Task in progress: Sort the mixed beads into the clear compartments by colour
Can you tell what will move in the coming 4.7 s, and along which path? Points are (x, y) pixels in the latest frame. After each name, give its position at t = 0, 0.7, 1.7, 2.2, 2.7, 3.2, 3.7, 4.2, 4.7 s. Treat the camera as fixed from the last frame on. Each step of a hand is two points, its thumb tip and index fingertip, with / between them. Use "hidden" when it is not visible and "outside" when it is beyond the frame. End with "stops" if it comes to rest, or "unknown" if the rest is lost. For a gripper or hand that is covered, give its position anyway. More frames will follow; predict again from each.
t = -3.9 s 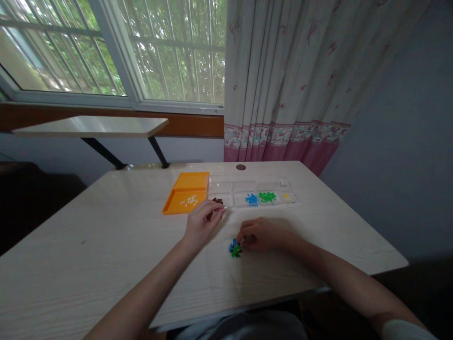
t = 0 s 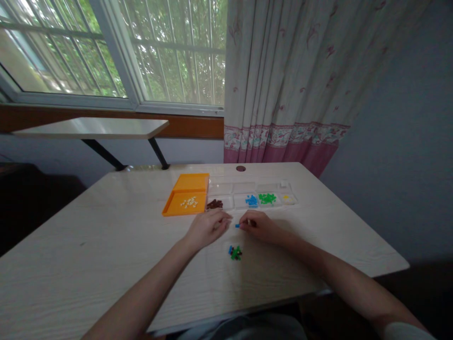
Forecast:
blue bead: (231, 249) (231, 249) (232, 224) (235, 223) (248, 208) (251, 204) (255, 200) hidden hidden
left hand: (227, 222)/(230, 219) (233, 229)/(235, 226) (231, 224)/(234, 224) (236, 224)/(236, 227) (239, 271)/(246, 255) (239, 253)/(242, 253) (224, 241)/(231, 239) (225, 241)/(231, 243) (227, 240)/(233, 243)
right hand: (241, 226)/(242, 227) (239, 228)/(239, 225) (257, 197)/(254, 189) (240, 227)/(236, 223) (251, 211)/(249, 207) (254, 205)/(253, 202) (257, 201)/(255, 197) (248, 239)/(239, 238) (243, 239)/(238, 237)

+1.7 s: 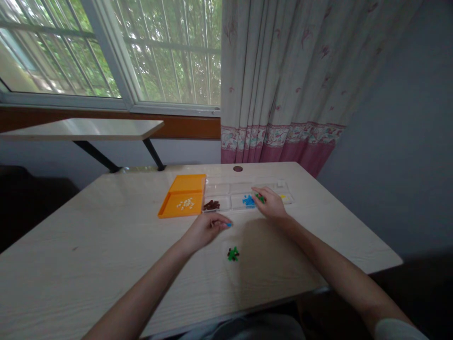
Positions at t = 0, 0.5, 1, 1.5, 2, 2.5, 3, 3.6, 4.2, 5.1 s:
blue bead: (229, 225) (232, 224) (245, 208) (249, 204) (252, 201) hidden hidden hidden hidden hidden
green bead: hidden hidden hidden hidden hidden hidden (233, 242) (234, 231) (237, 225) (264, 194)
left hand: (228, 225)/(232, 225) (233, 224)/(233, 228) (236, 272)/(243, 255) (237, 254)/(240, 254) (221, 242)/(228, 240) (222, 242)/(229, 244) (225, 241)/(230, 244) (235, 233)/(236, 235) (235, 241)/(232, 238) (225, 238)/(230, 240)
right hand: (254, 197)/(252, 189) (237, 227)/(233, 224) (248, 211)/(246, 208) (251, 205)/(250, 202) (254, 201)/(252, 198) (245, 239)/(236, 239) (241, 239)/(235, 238) (239, 233)/(235, 231) (240, 227)/(238, 224) (265, 196)/(263, 193)

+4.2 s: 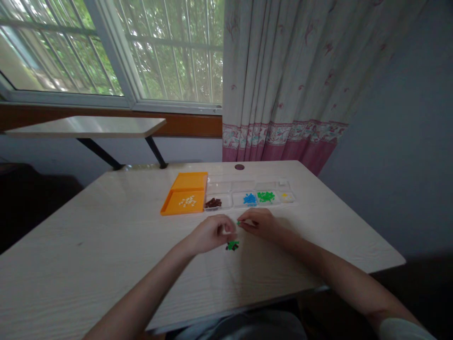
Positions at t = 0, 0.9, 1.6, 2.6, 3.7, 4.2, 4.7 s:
green bead: (239, 223) (265, 192) hidden hidden hidden hidden hidden
green bead: hidden (231, 236) (235, 225) (253, 203) hidden hidden hidden
green bead: hidden hidden hidden (235, 242) (233, 225) (234, 227) (245, 212)
left hand: (236, 238)/(233, 235) (227, 236)/(231, 237) (237, 227)/(234, 226) (231, 242)/(237, 243) (232, 227)/(232, 226) (236, 230)/(232, 233) (232, 240)/(231, 243)
right hand: (241, 224)/(239, 222) (266, 194)/(265, 191) (235, 233)/(236, 227) (254, 205)/(251, 203) (250, 211)/(247, 210) (239, 228)/(236, 227) (248, 214)/(246, 212)

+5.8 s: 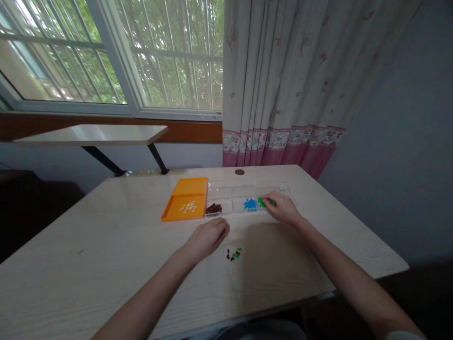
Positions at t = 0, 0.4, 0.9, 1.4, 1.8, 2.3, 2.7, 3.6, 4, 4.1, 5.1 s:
green bead: hidden (237, 230) (235, 229) (240, 225) (254, 206) (256, 204) (259, 201) hidden hidden hidden hidden
green bead: hidden hidden hidden hidden hidden hidden (237, 242) (237, 228) (237, 230) (239, 227) (260, 200)
green bead: (239, 249) (239, 249) (239, 249) (239, 249) (239, 249) (239, 249) (239, 249) (239, 249) (239, 249) (239, 249) (232, 238)
left hand: (226, 233)/(228, 235) (232, 231)/(235, 234) (232, 231)/(232, 232) (237, 244)/(233, 241) (232, 259)/(234, 259) (231, 252)/(235, 254) (229, 246)/(235, 246) (233, 230)/(236, 229) (234, 231)/(236, 231) (235, 233)/(236, 231) (228, 236)/(230, 239)
right hand: (265, 201)/(261, 200) (243, 232)/(240, 232) (239, 234)/(239, 232) (244, 226)/(243, 227) (256, 208)/(253, 208) (257, 206)/(255, 207) (261, 204)/(258, 203) (239, 235)/(239, 235) (240, 234)/(240, 233) (243, 229)/(242, 229) (263, 203)/(261, 201)

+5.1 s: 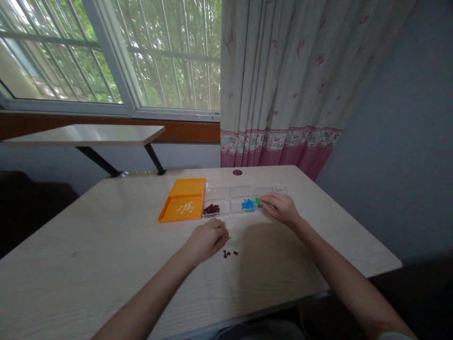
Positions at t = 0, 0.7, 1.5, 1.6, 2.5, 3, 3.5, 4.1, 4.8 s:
green bead: (229, 239) (232, 232) (254, 205) (254, 205) (260, 198) hidden hidden hidden hidden
brown bead: (236, 253) (236, 253) (235, 252) (235, 252) (232, 233) (233, 232) (234, 233) (222, 215) (216, 210)
left hand: (226, 237)/(227, 240) (228, 234)/(230, 234) (234, 256)/(236, 252) (234, 255)/(236, 253) (228, 231)/(230, 236) (230, 233)/(230, 237) (234, 236)/(233, 235) (220, 217)/(221, 215) (215, 213)/(217, 209)
right hand: (260, 204)/(258, 202) (238, 233)/(234, 231) (255, 206)/(253, 206) (255, 207)/(253, 206) (262, 200)/(260, 198) (239, 234)/(236, 233) (238, 237)/(236, 236) (242, 253)/(239, 254) (240, 235)/(237, 238)

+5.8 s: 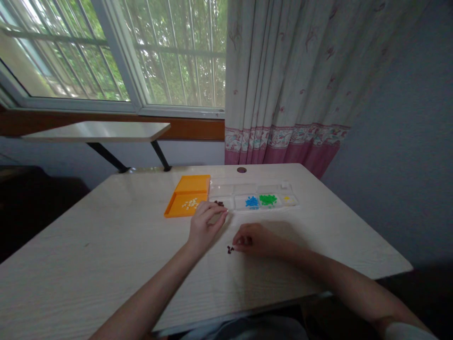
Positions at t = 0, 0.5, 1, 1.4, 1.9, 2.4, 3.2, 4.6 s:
white bead: (228, 212) (224, 207) (187, 200) hidden hidden hidden hidden hidden
brown bead: (233, 249) (233, 248) (233, 245) (238, 225) (237, 225) (225, 212) (220, 205) hidden
brown bead: (229, 247) (229, 247) (229, 247) (229, 247) (229, 247) (229, 247) (235, 245) (236, 229)
left hand: (225, 213)/(226, 212) (221, 209)/(222, 208) (183, 204)/(186, 203) (231, 226)/(235, 223) (234, 228)/(236, 227) (222, 215)/(224, 212) (217, 208)/(218, 205) (233, 230)/(237, 230)
right hand: (237, 248)/(235, 246) (236, 253)/(231, 250) (237, 245)/(233, 247) (240, 224)/(240, 229) (239, 225)/(238, 230) (237, 249)/(229, 248) (242, 243)/(232, 247) (241, 229)/(239, 228)

